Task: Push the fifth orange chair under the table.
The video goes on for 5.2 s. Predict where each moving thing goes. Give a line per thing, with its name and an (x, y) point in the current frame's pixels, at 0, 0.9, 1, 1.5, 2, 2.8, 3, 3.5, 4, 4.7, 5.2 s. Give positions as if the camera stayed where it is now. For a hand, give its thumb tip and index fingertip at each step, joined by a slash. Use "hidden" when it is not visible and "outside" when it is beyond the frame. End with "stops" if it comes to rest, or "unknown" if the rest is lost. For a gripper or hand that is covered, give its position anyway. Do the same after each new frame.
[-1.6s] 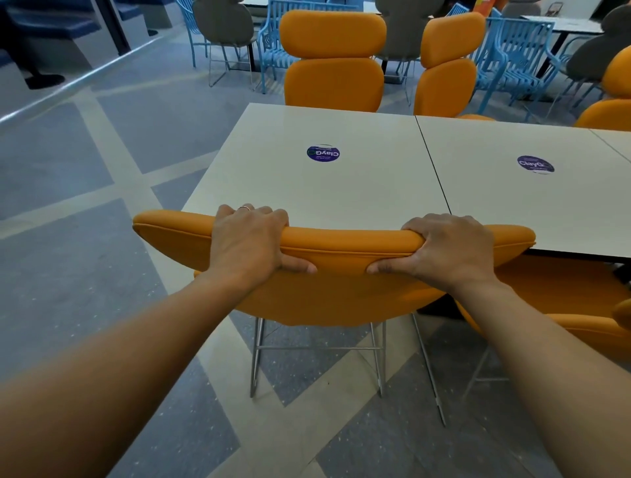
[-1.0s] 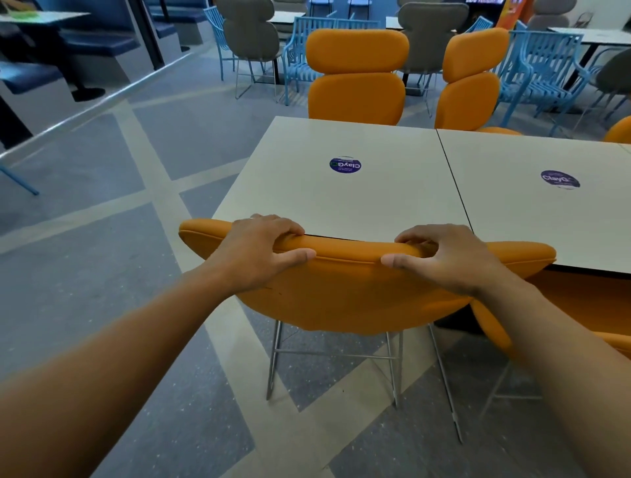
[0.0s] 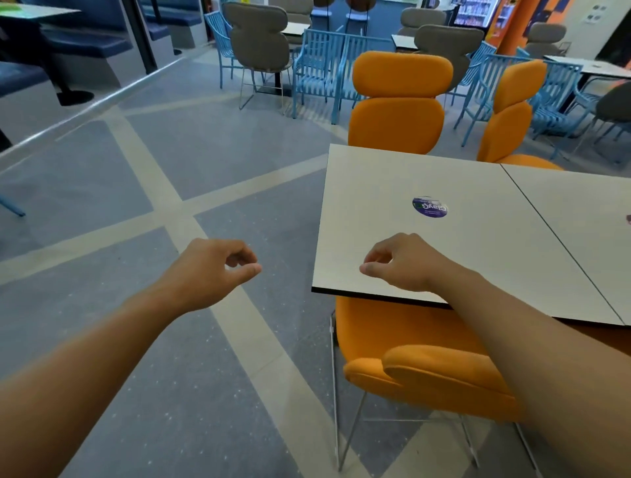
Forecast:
left hand: (260, 266)/(255, 264) (262, 148)/(261, 150) (261, 141)/(260, 143) (249, 112)/(249, 115) (265, 96)/(266, 99) (311, 82)/(315, 84) (321, 79)/(325, 81) (340, 63)/(345, 66) (382, 47)/(389, 48) (398, 47)/(406, 55) (401, 55)/(414, 54)
right hand: (362, 264)/(364, 264) (294, 150)/(295, 156) (291, 146)/(293, 152) (275, 125)/(275, 130) (284, 112)/(284, 117) (334, 96)/(339, 100) (345, 89)/(351, 93) (367, 50)/(370, 55) (382, 49)/(393, 52) (385, 50)/(396, 55) (396, 51)/(399, 59)

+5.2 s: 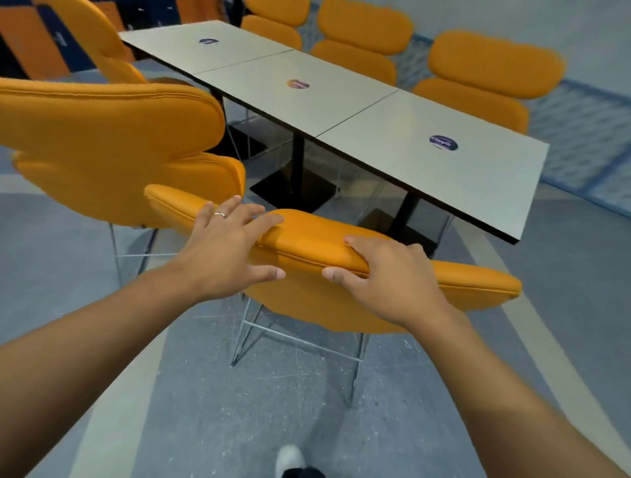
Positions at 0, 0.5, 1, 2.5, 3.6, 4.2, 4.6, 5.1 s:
left hand: (287, 269)/(282, 211) (278, 260)/(262, 228) (269, 263)/(253, 228) (283, 163)/(284, 146) (300, 165)/(298, 145) (348, 146)/(339, 130) (361, 134)/(348, 123) (352, 130)/(347, 111)
right hand: (325, 264)/(342, 237) (311, 244)/(344, 259) (288, 263)/(345, 258) (290, 165)/(336, 182) (338, 187)/(383, 199) (386, 160)/(425, 174) (397, 146)/(432, 162) (390, 142)/(411, 145)

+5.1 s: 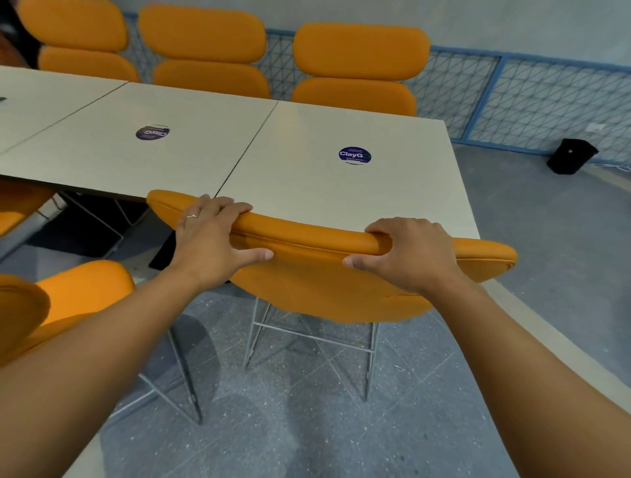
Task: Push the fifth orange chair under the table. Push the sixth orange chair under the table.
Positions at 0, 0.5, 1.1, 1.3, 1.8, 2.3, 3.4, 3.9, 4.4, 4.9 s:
orange padded chair: (54, 306) (54, 306) (54, 306) (54, 306) (54, 306) outside outside outside outside outside
left hand: (273, 249)/(249, 207) (118, 313)/(112, 285) outside outside outside outside outside outside outside outside
right hand: (341, 255)/(364, 234) (197, 306)/(212, 271) outside outside outside outside outside outside outside outside

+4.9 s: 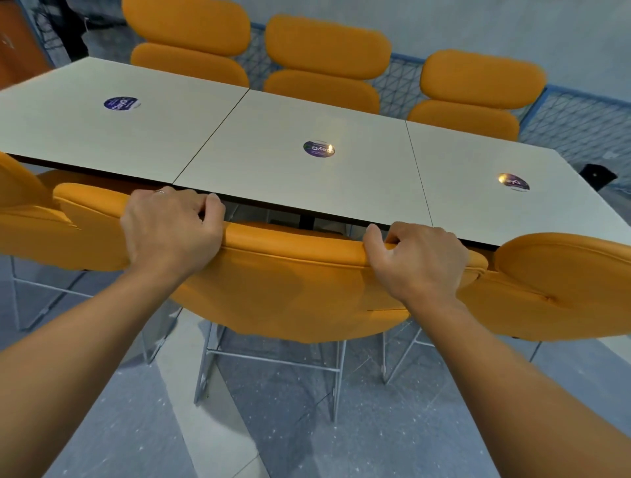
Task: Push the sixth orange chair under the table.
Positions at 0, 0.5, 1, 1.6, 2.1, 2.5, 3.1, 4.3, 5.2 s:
orange padded chair: (286, 281) (285, 284) (281, 265) (284, 241) stops
orange padded chair: (44, 222) (44, 222) (44, 222) (44, 222) (44, 222) (44, 222) (44, 222) (44, 222) (21, 208)
left hand: (208, 189)/(196, 226) (205, 198)/(194, 233) (205, 163)/(194, 192) (219, 136)/(215, 166) (225, 155)/(221, 181) (182, 170)/(189, 165) outside outside outside
right hand: (374, 223)/(391, 258) (372, 239)/(383, 269) (358, 203)/(367, 233) (354, 172)/(363, 201) (354, 184)/(360, 210) (294, 185)/(296, 182) (46, 287)/(77, 242) outside outside

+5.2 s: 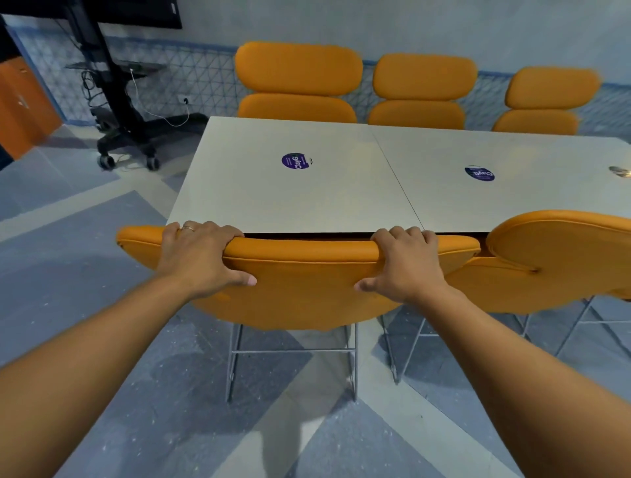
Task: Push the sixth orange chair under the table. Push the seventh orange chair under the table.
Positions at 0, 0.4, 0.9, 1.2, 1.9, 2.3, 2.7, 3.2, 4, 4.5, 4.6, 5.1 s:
orange padded chair: (301, 281) (304, 284) (302, 287) (294, 288) (301, 290) (296, 290) (272, 22) stops
left hand: (261, 275)/(244, 233) (272, 285)/(238, 252) (268, 287)/(238, 251) (254, 292)/(225, 256) (262, 293)/(231, 254) (245, 264)/(226, 246) (173, 256)/(168, 245) (17, 250)/(17, 244) (4, 183)/(9, 179) (56, 129)/(60, 129) (66, 123)/(70, 123) (98, 94)/(102, 94)
right hand: (350, 281)/(371, 240) (360, 283)/(375, 243) (358, 284)/(376, 244) (347, 290)/(367, 251) (355, 292)/(370, 251) (332, 283)/(351, 247) (274, 250)/(284, 248) (144, 217)/(159, 209) (83, 178)/(101, 178) (95, 140)/(110, 142) (102, 135)/(116, 136) (126, 108)/(139, 112)

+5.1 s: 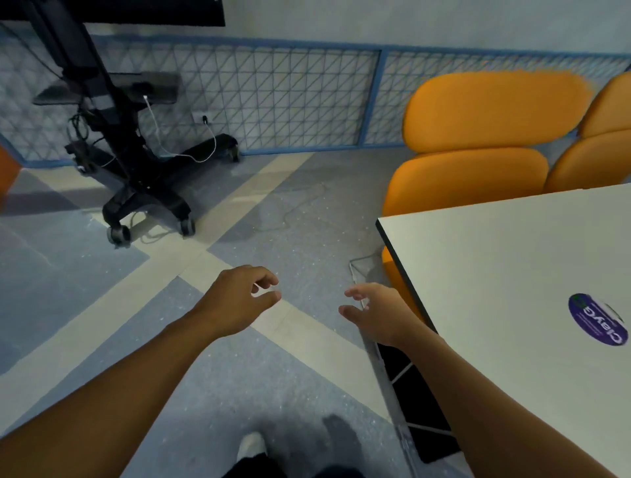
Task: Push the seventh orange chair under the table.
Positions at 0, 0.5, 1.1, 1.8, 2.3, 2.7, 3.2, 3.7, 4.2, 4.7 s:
left hand: (278, 292)/(276, 282) (299, 183)/(298, 180) (359, 117)/(361, 116) (396, 81)/(401, 81) (462, 67)/(471, 69) (502, 65)/(521, 67) (500, 65)/(516, 75) (486, 72)/(514, 78) (482, 75)/(513, 91) (482, 78)/(511, 89)
right hand: (338, 307)/(345, 293) (343, 206)/(351, 203) (410, 148)/(415, 150) (473, 68)/(475, 88) (483, 67)/(502, 84) (483, 63)/(496, 81) (483, 66)/(496, 78) (481, 64)/(483, 86) (475, 71)/(486, 85) (467, 83)/(478, 92)

